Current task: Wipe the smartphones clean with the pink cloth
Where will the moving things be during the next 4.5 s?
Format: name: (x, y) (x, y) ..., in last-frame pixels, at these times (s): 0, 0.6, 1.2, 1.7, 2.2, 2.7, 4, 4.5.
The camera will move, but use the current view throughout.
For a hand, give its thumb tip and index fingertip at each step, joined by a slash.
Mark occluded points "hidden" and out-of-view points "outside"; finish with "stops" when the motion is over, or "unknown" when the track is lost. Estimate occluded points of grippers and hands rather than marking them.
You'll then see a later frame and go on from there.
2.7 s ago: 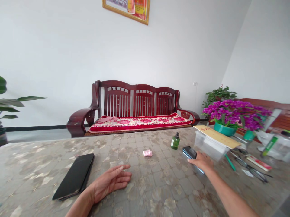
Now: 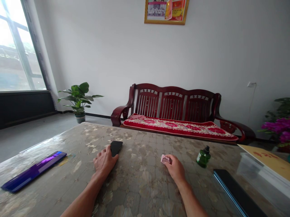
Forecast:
pink cloth: (165, 159) (165, 160) (167, 158) (167, 158) (167, 158) (166, 159) (170, 155) (169, 152)
black smartphone: (111, 153) (116, 154) (136, 164) (137, 164) (137, 164) (138, 164) (144, 172) (149, 169)
left hand: (115, 154)/(110, 146) (122, 156)/(120, 144) (137, 168)/(136, 154) (138, 170)/(138, 156) (139, 171)/(139, 158) (140, 171)/(140, 158) (140, 197)/(146, 168) (148, 196)/(149, 168)
right hand: (166, 161)/(164, 158) (165, 162)/(164, 160) (168, 157)/(167, 157) (169, 156)/(168, 156) (169, 157)/(167, 156) (169, 156)/(167, 156) (173, 153)/(172, 154) (172, 154)/(172, 153)

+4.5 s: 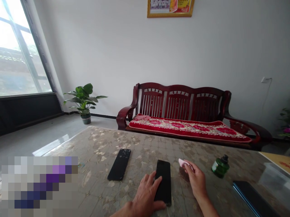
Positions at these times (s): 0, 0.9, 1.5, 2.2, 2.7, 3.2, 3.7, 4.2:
pink cloth: (184, 163) (165, 178) (164, 164) (164, 162) (162, 169) (163, 175) (158, 162) (157, 166)
left hand: (164, 212)/(162, 177) (156, 206)/(163, 182) (154, 200)/(162, 182) (154, 199)/(163, 182) (154, 199)/(164, 182) (155, 199)/(166, 181) (158, 200)/(165, 189) (161, 198)/(163, 198)
right hand: (186, 163)/(184, 161) (168, 185)/(161, 172) (168, 168)/(161, 161) (168, 166)/(160, 159) (168, 174)/(158, 165) (167, 180)/(158, 171) (164, 167)/(155, 160) (164, 171)/(155, 164)

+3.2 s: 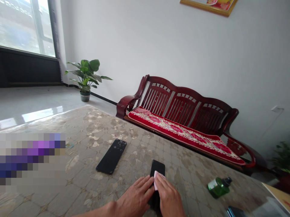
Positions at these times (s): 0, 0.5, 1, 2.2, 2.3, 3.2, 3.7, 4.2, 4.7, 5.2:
pink cloth: (157, 180) (154, 165) (152, 169) (156, 186) (157, 187) (160, 185) (157, 191) (155, 172) (152, 177) (155, 195)
left hand: (144, 205)/(160, 188) (148, 209)/(158, 198) (152, 208)/(154, 208) (151, 207)/(153, 206) (151, 208)/(153, 206) (150, 209)/(153, 205) (151, 207)/(155, 204) (151, 207)/(152, 206) (150, 206)/(147, 207) (150, 209)/(149, 209)
right hand: (161, 187)/(152, 174) (159, 171)/(151, 161) (158, 176)/(150, 165) (164, 196)/(153, 180) (165, 197)/(154, 181) (167, 194)/(157, 179) (164, 202)/(152, 185) (159, 181)/(150, 168) (158, 185)/(148, 173) (160, 207)/(150, 190)

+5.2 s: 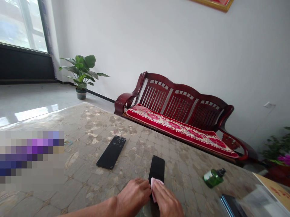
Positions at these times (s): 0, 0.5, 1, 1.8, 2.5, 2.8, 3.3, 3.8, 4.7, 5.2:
pink cloth: (155, 187) (158, 170) (159, 176) (156, 171) (155, 177) (155, 177) (161, 174) (161, 182) (162, 177) (162, 167)
black smartphone: (156, 178) (156, 178) (156, 177) (158, 172) (157, 174) (156, 174) (151, 171) (149, 174) (150, 170) (149, 170)
left hand: (150, 200)/(149, 200) (151, 196)/(149, 198) (151, 195)/(149, 197) (151, 192)/(153, 193) (140, 171)/(157, 163) (149, 167)/(167, 163) (141, 178)/(145, 161) (135, 183)/(142, 162) (136, 181)/(141, 163) (137, 181)/(141, 164)
right hand: (160, 198)/(150, 183) (162, 176)/(154, 165) (165, 184)/(155, 170) (161, 177)/(152, 166) (156, 181)/(150, 171) (158, 182)/(151, 170) (166, 178)/(157, 170) (167, 189)/(158, 175) (168, 185)/(159, 171) (168, 175)/(159, 163)

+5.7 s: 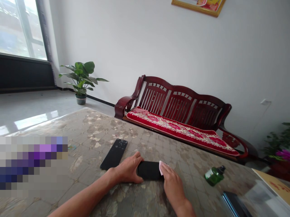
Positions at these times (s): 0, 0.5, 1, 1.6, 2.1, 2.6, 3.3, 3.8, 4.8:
pink cloth: (162, 167) (158, 174) (155, 177) (151, 178) (148, 167) (143, 166) (150, 164) (155, 174) (164, 171)
right hand: (167, 174)/(158, 163) (163, 181)/(154, 168) (161, 186)/(152, 172) (158, 185)/(147, 172) (153, 172)/(144, 163) (145, 172)/(138, 164) (154, 169)/(146, 160) (161, 181)/(151, 168) (171, 180)/(161, 166)

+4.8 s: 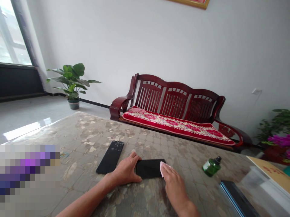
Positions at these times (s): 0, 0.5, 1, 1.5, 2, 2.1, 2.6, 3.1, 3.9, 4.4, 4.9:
pink cloth: (163, 168) (166, 166) (177, 159) (162, 168) (157, 168) (164, 165) (150, 167) (162, 165) (163, 164) (169, 161) (172, 162)
black smartphone: (150, 169) (152, 165) (157, 168) stops
left hand: (139, 181)/(141, 163) (138, 178)/(141, 161) (144, 174)/(147, 170) (148, 171)/(149, 172) (148, 170)/(148, 170) stops
right hand: (170, 176)/(159, 164) (171, 170)/(163, 161) (177, 159)/(175, 154) (165, 170)/(160, 162) (161, 171)/(156, 160) (168, 169)/(162, 159) (153, 173)/(148, 162) (167, 170)/(161, 158) (166, 169)/(161, 158) (174, 166)/(168, 155) (174, 163)/(171, 159)

